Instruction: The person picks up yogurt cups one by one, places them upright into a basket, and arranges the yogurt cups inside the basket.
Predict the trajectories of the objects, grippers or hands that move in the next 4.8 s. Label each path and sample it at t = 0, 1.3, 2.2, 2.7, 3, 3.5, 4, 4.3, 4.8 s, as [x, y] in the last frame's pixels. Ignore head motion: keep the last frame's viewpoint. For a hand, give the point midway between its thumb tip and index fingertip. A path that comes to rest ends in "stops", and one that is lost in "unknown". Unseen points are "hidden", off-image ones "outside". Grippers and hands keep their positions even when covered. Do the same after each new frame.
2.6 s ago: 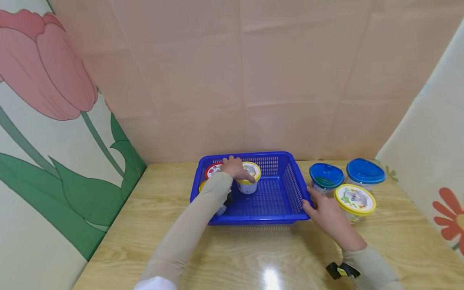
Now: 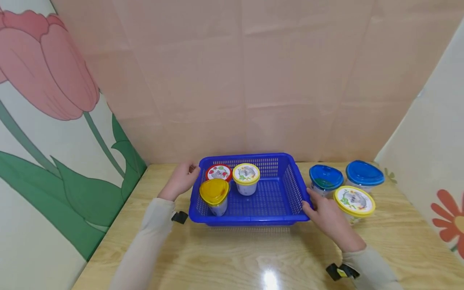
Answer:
left hand: [208, 169] [205, 183] [204, 184] [205, 184] stops
right hand: [314, 196] [315, 196] [363, 200] [367, 207] [365, 207] [366, 206] [366, 205] [369, 206] [372, 206]

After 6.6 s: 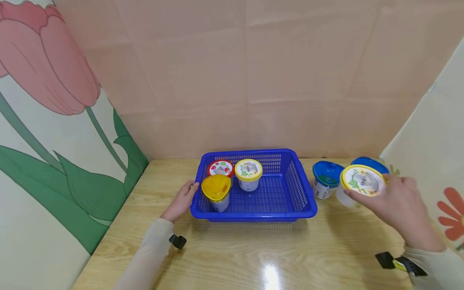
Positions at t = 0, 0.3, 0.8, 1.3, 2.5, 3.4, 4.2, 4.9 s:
yogurt cup with round yellow-rimmed lid: [360, 186] [358, 184] [350, 180] [339, 175] [304, 174] [283, 182] [269, 186] [259, 191]
right hand: [377, 189] [373, 186] [366, 181] [354, 175] [317, 174] [295, 182] [281, 184] [269, 188]

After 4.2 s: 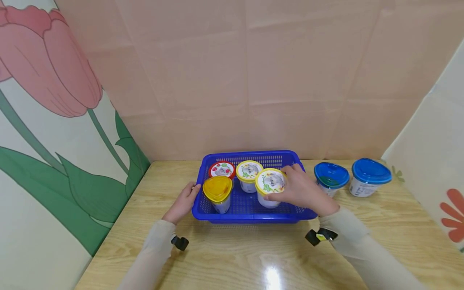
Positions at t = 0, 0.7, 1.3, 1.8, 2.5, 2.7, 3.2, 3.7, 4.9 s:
yogurt cup with round yellow-rimmed lid: [270, 188] [260, 193] [255, 193] [252, 196] [248, 198] stops
right hand: [282, 185] [270, 189] [266, 190] [262, 193] [259, 199] [259, 200] [257, 200] [258, 201] [261, 197]

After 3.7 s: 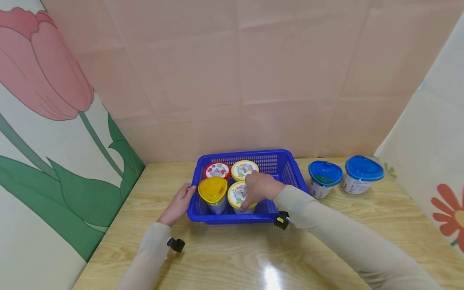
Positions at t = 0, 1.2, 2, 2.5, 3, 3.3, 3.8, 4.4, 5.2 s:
right hand: [253, 201] [256, 197] [283, 170] [312, 166] [332, 170] [336, 171] [342, 172] stops

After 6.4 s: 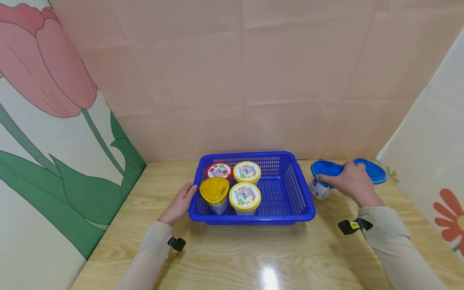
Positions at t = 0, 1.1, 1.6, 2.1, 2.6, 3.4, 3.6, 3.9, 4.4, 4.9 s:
yogurt cup with blue triangular lid: [325, 179] [325, 168] [324, 165] [320, 161] [317, 158] [311, 150] [307, 149] [300, 149] [289, 152] [285, 157]
right hand: [340, 173] [340, 162] [338, 160] [336, 155] [332, 152] [327, 144] [324, 144] [316, 143] [305, 146] [299, 151]

